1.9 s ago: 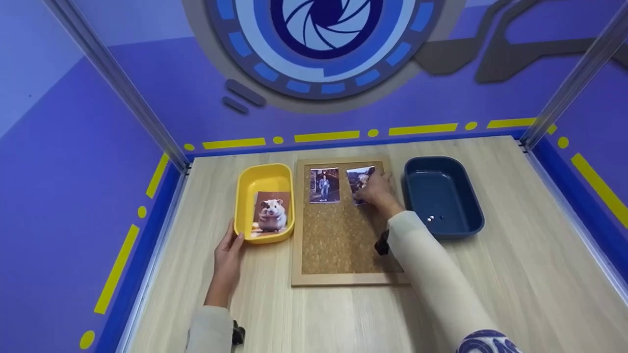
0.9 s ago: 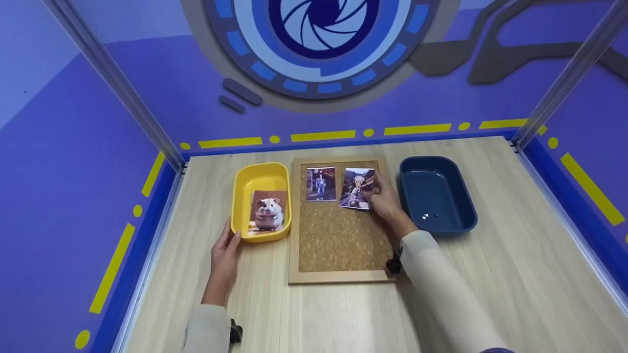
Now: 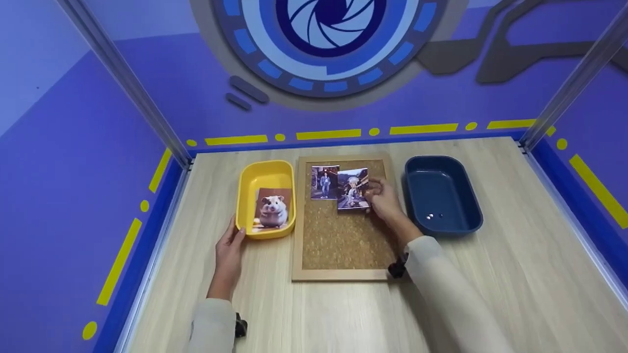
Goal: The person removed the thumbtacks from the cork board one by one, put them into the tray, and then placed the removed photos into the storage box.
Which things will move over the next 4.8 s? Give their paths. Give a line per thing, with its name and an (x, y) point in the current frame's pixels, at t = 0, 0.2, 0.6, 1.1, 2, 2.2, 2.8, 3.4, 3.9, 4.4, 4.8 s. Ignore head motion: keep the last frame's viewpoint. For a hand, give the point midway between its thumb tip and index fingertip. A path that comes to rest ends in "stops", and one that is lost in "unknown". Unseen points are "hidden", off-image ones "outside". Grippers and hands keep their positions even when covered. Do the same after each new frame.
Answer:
photo of white-haired character: (353, 189) (343, 188) (323, 187) (306, 185) (287, 196) (283, 198) (275, 208) stops
right hand: (370, 191) (361, 190) (341, 188) (324, 186) (303, 194) (298, 196) (285, 202) (279, 213) (295, 202) (337, 204) (352, 207)

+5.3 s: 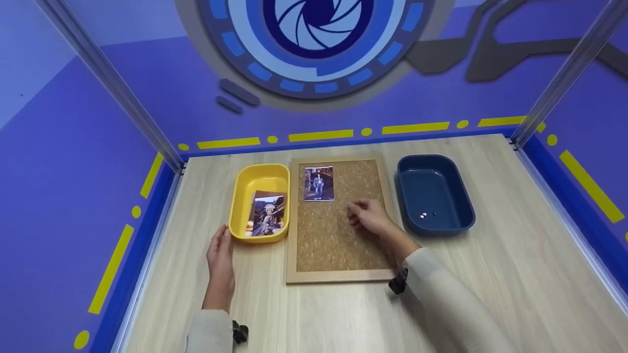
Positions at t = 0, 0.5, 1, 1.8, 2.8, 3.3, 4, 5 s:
left hand: (230, 231) (247, 228) (331, 215) (316, 198) stops
right hand: (351, 211) (347, 212) (346, 204) (340, 194) (325, 188) (326, 185) (323, 179) (322, 175)

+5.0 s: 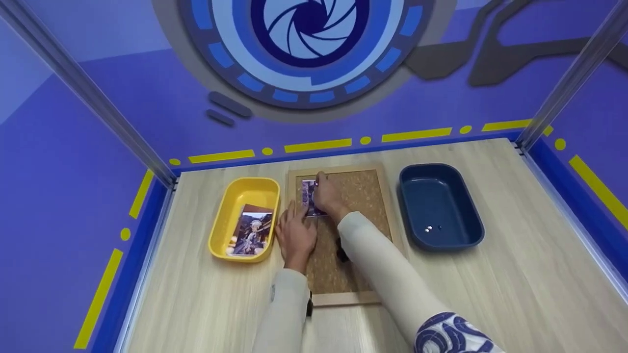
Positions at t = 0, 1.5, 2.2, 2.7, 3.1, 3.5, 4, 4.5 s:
small metal thumbtack: hidden hidden hidden hidden (315, 186) (333, 192) (399, 193) (440, 203)
right hand: (320, 188) (321, 187) (321, 187) (321, 189) (322, 192) (335, 200) (404, 200) (445, 208)

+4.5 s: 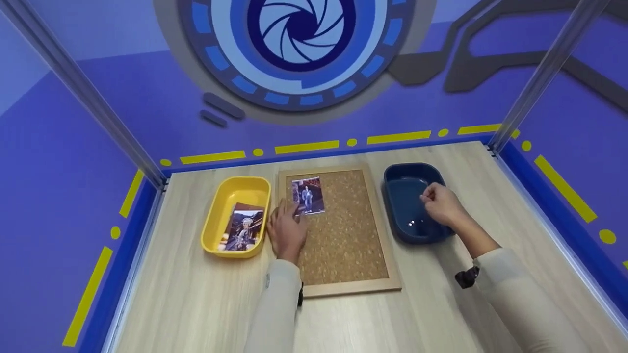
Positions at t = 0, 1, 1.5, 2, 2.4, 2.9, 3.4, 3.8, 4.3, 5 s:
small metal thumbtack: (422, 198) (421, 215) stops
right hand: (426, 202) (425, 213) (406, 191) (341, 204) (321, 211) (314, 204) (316, 205) (318, 203) (321, 204) (327, 201)

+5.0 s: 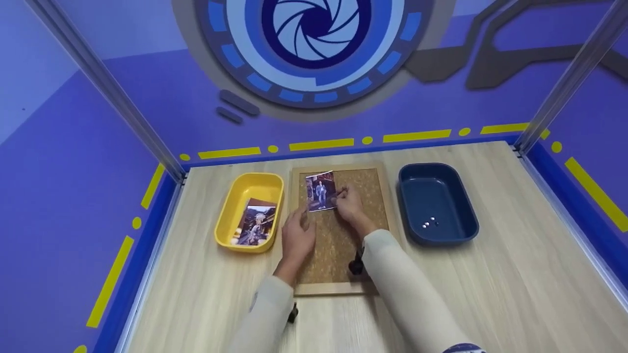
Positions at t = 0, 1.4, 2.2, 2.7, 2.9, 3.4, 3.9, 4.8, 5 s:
left hand: (314, 216) (234, 229) stops

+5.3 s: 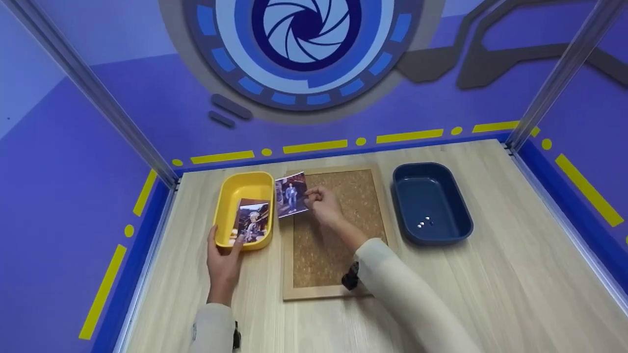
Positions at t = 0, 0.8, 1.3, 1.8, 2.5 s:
photo of standing person in blue: (291, 194) (268, 205) (259, 209) (255, 217) (251, 223)
right hand: (311, 202) (287, 212) (274, 217) (265, 221) (294, 229)

